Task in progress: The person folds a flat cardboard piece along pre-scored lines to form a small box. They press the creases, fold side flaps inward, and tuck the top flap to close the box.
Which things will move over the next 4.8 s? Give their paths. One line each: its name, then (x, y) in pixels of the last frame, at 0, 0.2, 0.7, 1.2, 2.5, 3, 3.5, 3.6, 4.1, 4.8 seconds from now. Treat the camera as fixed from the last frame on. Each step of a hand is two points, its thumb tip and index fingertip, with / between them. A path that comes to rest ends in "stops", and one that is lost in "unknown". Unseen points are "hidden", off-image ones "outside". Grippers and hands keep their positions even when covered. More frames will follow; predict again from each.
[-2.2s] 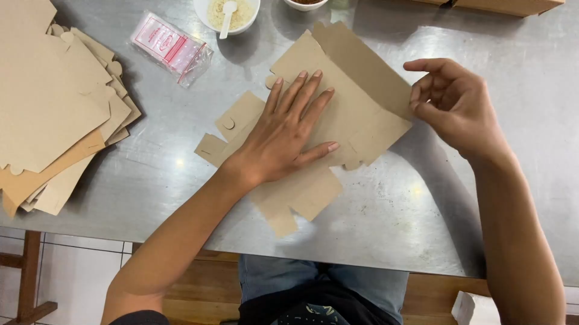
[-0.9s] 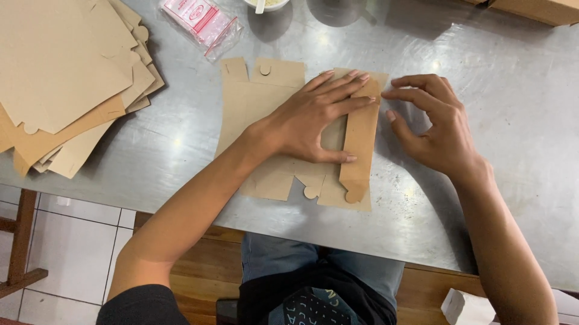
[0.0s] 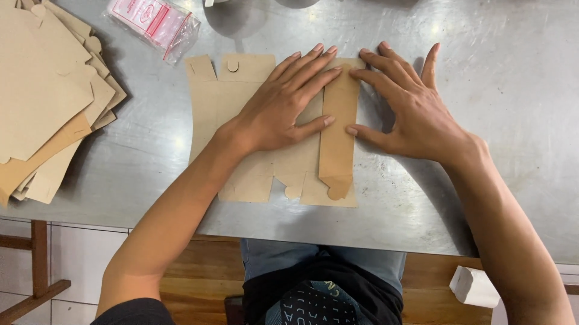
right hand: (348, 131)/(351, 68) (345, 159)/(347, 65) (344, 161)/(353, 63) (349, 103)/(362, 54) (341, 178)/(356, 58) (346, 149)/(364, 49) (349, 110)/(363, 54) (349, 101)/(361, 56) (350, 96)/(361, 57) (348, 135)/(360, 57)

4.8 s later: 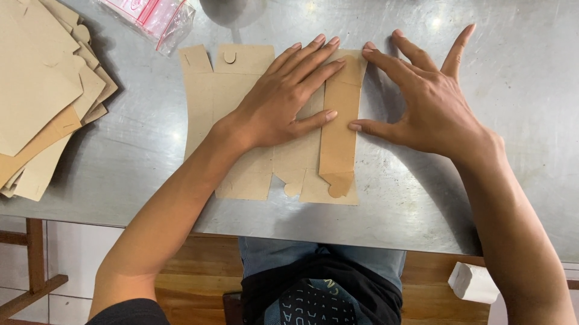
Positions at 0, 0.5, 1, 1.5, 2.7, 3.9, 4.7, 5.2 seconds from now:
right hand: (350, 130)/(363, 48) (349, 150)/(360, 51) (347, 171)/(354, 55) (354, 86)/(365, 48) (348, 166)/(361, 54) (354, 86)/(372, 46) (349, 130)/(370, 47) (344, 164)/(369, 47)

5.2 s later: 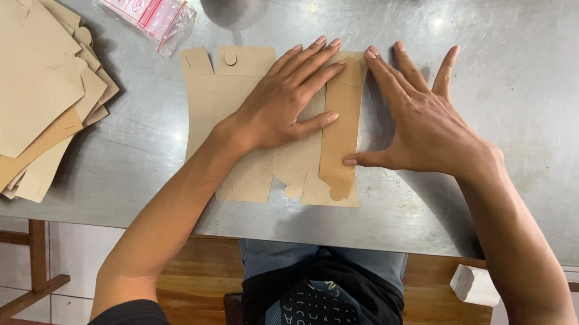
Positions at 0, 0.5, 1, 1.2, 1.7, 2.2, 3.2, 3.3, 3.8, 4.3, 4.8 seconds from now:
left hand: (339, 115)/(346, 62) (339, 115)/(346, 62) (340, 115)/(346, 62) (340, 115)/(347, 62) (339, 115)/(348, 62) (340, 115)/(346, 62) (340, 115)/(346, 61) (340, 114)/(347, 60) (340, 114)/(347, 61) (339, 114)/(346, 62) (326, 93)/(329, 48)
right hand: (346, 166)/(371, 50) (346, 161)/(370, 50) (352, 133)/(371, 49) (353, 120)/(369, 51) (358, 92)/(369, 56) (355, 102)/(368, 54) (348, 173)/(351, 63) (347, 177)/(351, 62) (353, 131)/(367, 51) (355, 105)/(368, 55) (324, 142)/(359, 73)

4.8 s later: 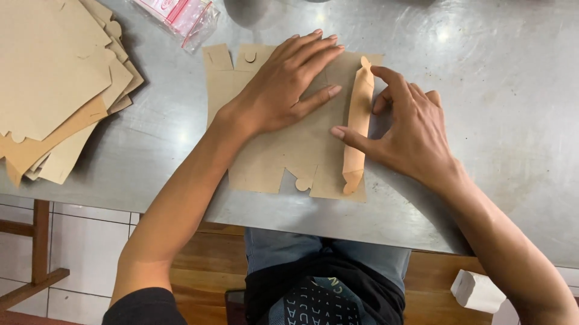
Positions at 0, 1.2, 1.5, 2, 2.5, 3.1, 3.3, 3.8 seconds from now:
flat die-cut cardboard box blank: (289, 122) (323, 91) (312, 102) (283, 96) (270, 89) (269, 92) stops
left hand: (339, 89)/(343, 48) (328, 83)/(310, 93) (297, 180)/(298, 147) (374, 80)/(356, 23) (374, 87)/(351, 21) (335, 88)/(340, 55) (330, 89)/(343, 60) (328, 129)/(335, 71)
right hand: (335, 136)/(370, 73) (474, 88)/(457, 82) (423, 102)/(399, 116) (374, 106)/(392, 44) (354, 115)/(380, 51) (353, 105)/(353, 69) (353, 107)/(347, 81) (342, 129)/(341, 96)

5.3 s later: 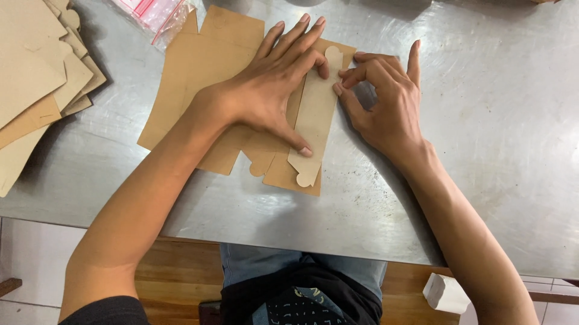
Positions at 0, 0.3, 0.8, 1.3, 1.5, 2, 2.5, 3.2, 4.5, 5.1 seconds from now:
right hand: (338, 84)/(351, 88) (329, 105)/(344, 79) (322, 136)/(338, 76) (314, 167)/(348, 61) (316, 153)/(357, 54) (326, 119)/(362, 48) (336, 88)/(348, 63) (333, 100)/(348, 70) (317, 148)/(340, 62) (328, 111)/(343, 64)

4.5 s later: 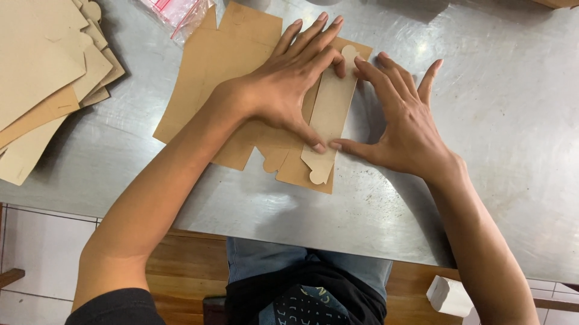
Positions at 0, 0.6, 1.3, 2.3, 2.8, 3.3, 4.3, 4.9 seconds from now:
flat die-cut cardboard box blank: (262, 97) (263, 97) (262, 97) (263, 98) (262, 103) (277, 104) (275, 95) (272, 98)
left hand: (322, 159)/(331, 81) (319, 158)/(331, 82) (318, 158)/(332, 81) (321, 160)/(330, 82) (325, 134)/(326, 65) (365, 65)/(361, 29) (370, 113)/(369, 83) (357, 124)/(358, 92)
right hand: (332, 145)/(359, 60) (344, 109)/(361, 63) (354, 78)/(359, 73) (335, 152)/(357, 72) (338, 150)/(329, 106) (365, 140)/(373, 147) (360, 147)/(378, 146) (396, 120)/(392, 119)

